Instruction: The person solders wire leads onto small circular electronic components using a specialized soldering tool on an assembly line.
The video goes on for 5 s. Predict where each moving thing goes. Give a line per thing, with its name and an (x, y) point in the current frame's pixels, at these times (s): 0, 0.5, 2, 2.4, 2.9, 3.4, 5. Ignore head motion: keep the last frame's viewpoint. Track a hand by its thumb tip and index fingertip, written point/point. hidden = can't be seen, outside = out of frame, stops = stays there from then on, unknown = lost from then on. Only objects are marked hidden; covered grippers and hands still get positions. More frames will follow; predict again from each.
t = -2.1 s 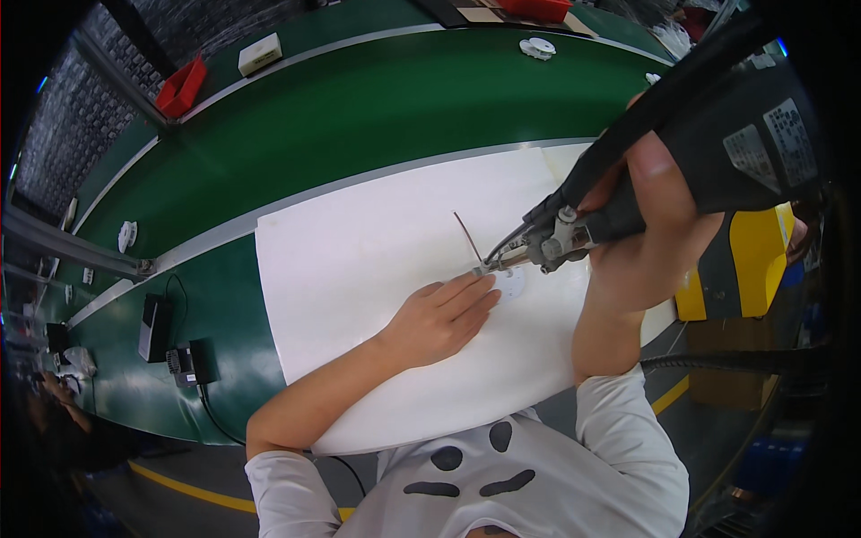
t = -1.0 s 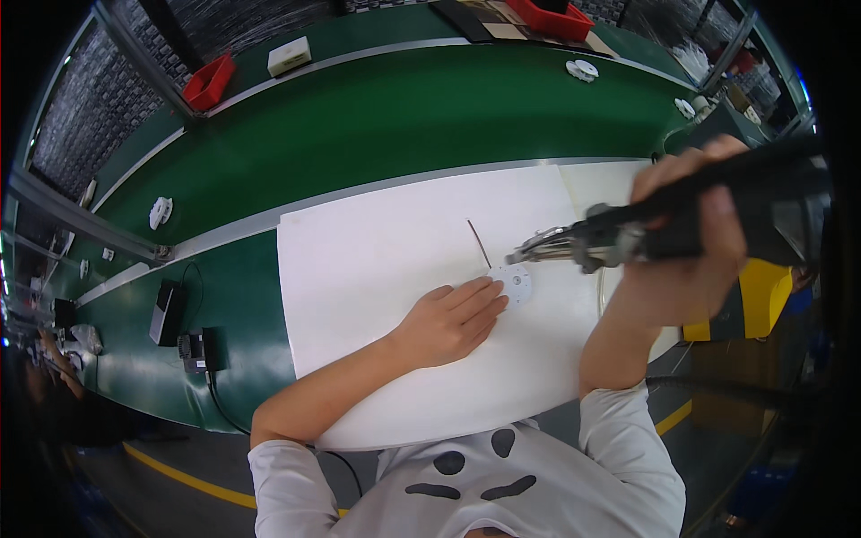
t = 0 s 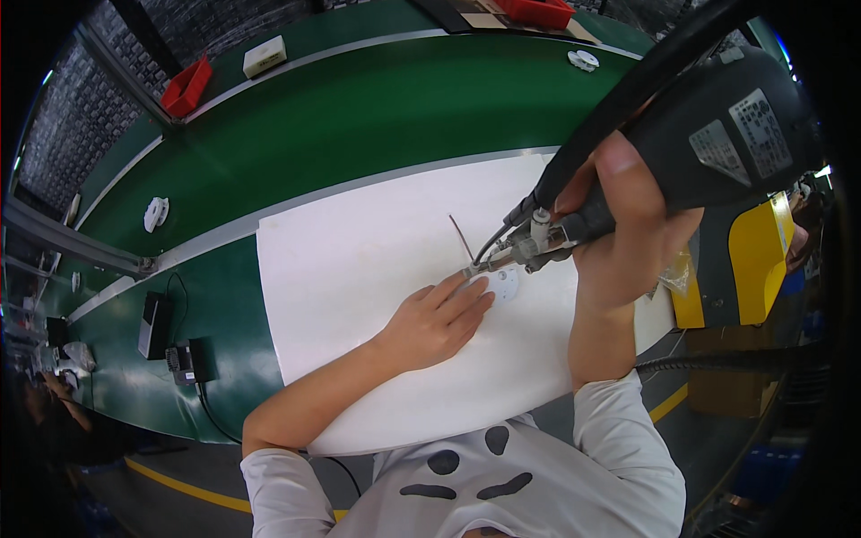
black handheld power tool with feed hose: (666, 164) (658, 170) (641, 166) (651, 178) (648, 173) (645, 170) (737, 214)
white round component with wire lead: (498, 282) (493, 282) (490, 282) (490, 284) (488, 284) (487, 283) (396, 81)
white round component with wire lead: (156, 213) (156, 213) (156, 213) (156, 213) (156, 213) (156, 213) (267, 145)
left hand: (473, 314)/(488, 298) (472, 313)/(487, 297) (472, 312)/(485, 297) (471, 312)/(485, 297) (471, 313)/(484, 298) (471, 314)/(484, 299) (264, 166)/(257, 159)
right hand: (600, 140)/(606, 95) (597, 147)/(603, 101) (602, 148)/(583, 109) (634, 168)/(591, 89) (766, 229)/(646, 61) (574, 135)/(596, 92) (729, 152)/(715, 118)

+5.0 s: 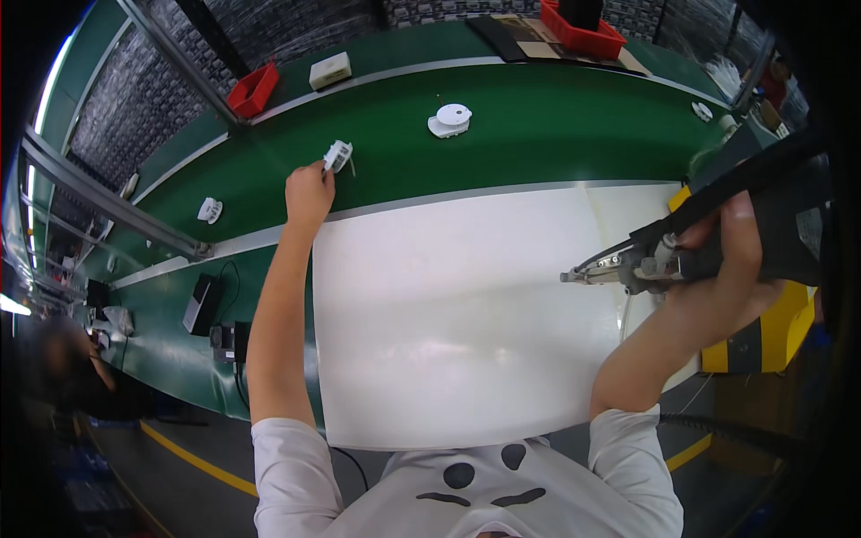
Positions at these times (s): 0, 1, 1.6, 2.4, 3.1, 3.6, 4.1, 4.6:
black handheld power tool with feed hose: (733, 239) (679, 201) (663, 199) (637, 188) (671, 216) (657, 206) (687, 237) (709, 235)
white round component with wire lead: (338, 157) (503, 270) (490, 270) (486, 268) (507, 284) (502, 286) (488, 281) (403, 130)
left hand: (330, 175)/(324, 168) (504, 327)/(513, 302) (504, 327)/(508, 306) (501, 327)/(507, 305) (504, 335)/(518, 321) (505, 335)/(518, 321) (496, 317)/(506, 285) (303, 202)/(292, 198)
right hand: (722, 182)/(717, 152) (610, 182)/(629, 141) (593, 183)/(617, 142) (569, 179)/(585, 139) (622, 186)/(631, 134) (600, 187)/(609, 147) (678, 210)/(684, 161) (689, 183)/(696, 147)

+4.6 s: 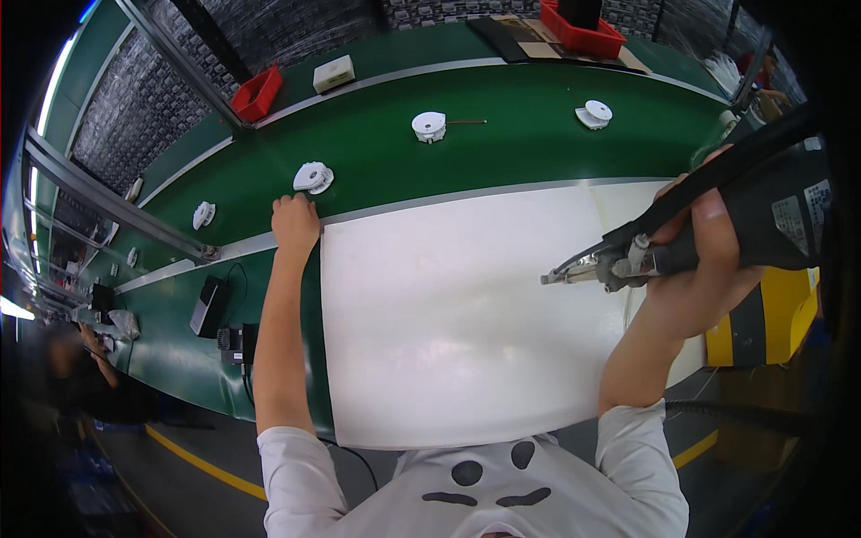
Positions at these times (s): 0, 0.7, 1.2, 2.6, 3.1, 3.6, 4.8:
black handheld power tool with feed hose: (720, 231) (710, 218) (686, 210) (666, 219) (657, 206) (711, 256) (721, 213)
white round component with wire lead: (313, 176) (497, 277) (514, 282) (525, 305) (523, 305) (468, 218) (500, 125)
left hand: (316, 200)/(304, 197) (478, 319)/(486, 293) (515, 329)/(521, 305) (512, 339)/(527, 319) (509, 340)/(526, 320) (477, 280)/(467, 234) (404, 285)/(400, 270)
right hand: (702, 182)/(707, 149) (678, 191)/(687, 145) (621, 199)/(642, 156) (616, 194)/(626, 140) (598, 186)/(611, 147) (749, 213)/(751, 176) (670, 189)/(690, 149)

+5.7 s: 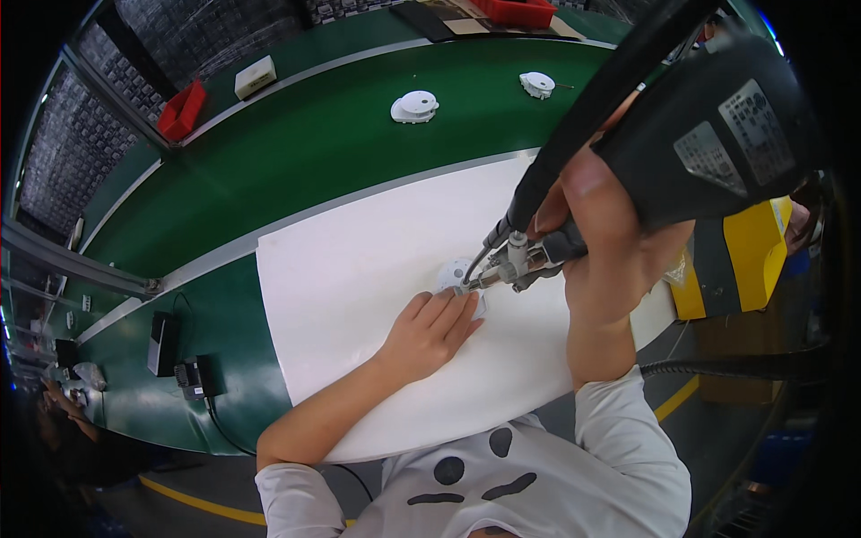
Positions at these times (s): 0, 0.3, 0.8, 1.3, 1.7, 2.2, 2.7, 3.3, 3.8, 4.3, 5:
black handheld power tool with feed hose: (652, 172) (643, 171) (631, 168) (686, 213) (646, 190) (638, 189) (618, 172) (665, 195) (656, 199) (638, 204) (598, 204)
white round component with wire lead: (459, 278) (453, 278) (448, 277) (481, 298) (474, 298) (470, 298) (456, 307) (240, 121) stops
white round component with wire lead: (126, 265) (126, 265) (126, 265) (126, 265) (126, 265) (126, 265) (126, 265) (126, 265) (126, 265) (126, 265) (157, 231)
left hand: (473, 320)/(474, 296) (473, 319)/(474, 295) (473, 319)/(473, 295) (477, 334)/(484, 309) (475, 331)/(481, 311) (475, 331)/(482, 312) (464, 324)/(471, 299) (430, 280)/(401, 233) (427, 280)/(399, 236) (351, 235)/(319, 200) (171, 231)/(149, 235)
right hand: (568, 163)/(591, 106) (565, 164)/(584, 110) (546, 170)/(553, 130) (650, 161)/(640, 104) (579, 161)/(583, 94) (565, 169)/(570, 99) (572, 184)/(575, 128) (654, 155)/(648, 107) (638, 152)/(640, 107) (638, 159)/(634, 110) (612, 159)/(616, 100)

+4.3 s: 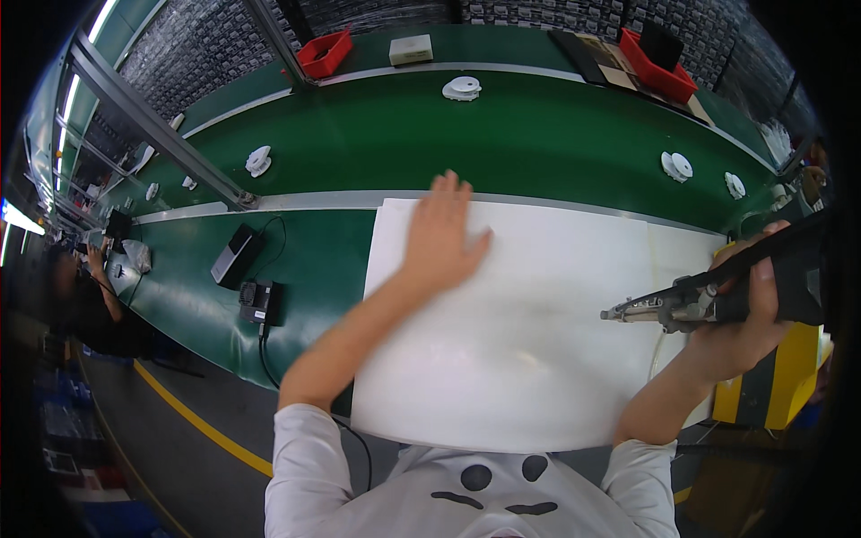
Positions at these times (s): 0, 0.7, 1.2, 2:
black handheld power tool with feed hose: (747, 293) (726, 283) (744, 277) (761, 271)
white round component with wire lead: (258, 160) (276, 150) (441, 174) (567, 309)
left hand: (482, 231)/(465, 187) (284, 156)/(258, 151) (418, 216)/(425, 154) (497, 330)/(506, 298)
right hand: (760, 260)/(763, 221) (748, 253)/(756, 210) (740, 244)/(750, 216) (722, 246)/(740, 212)

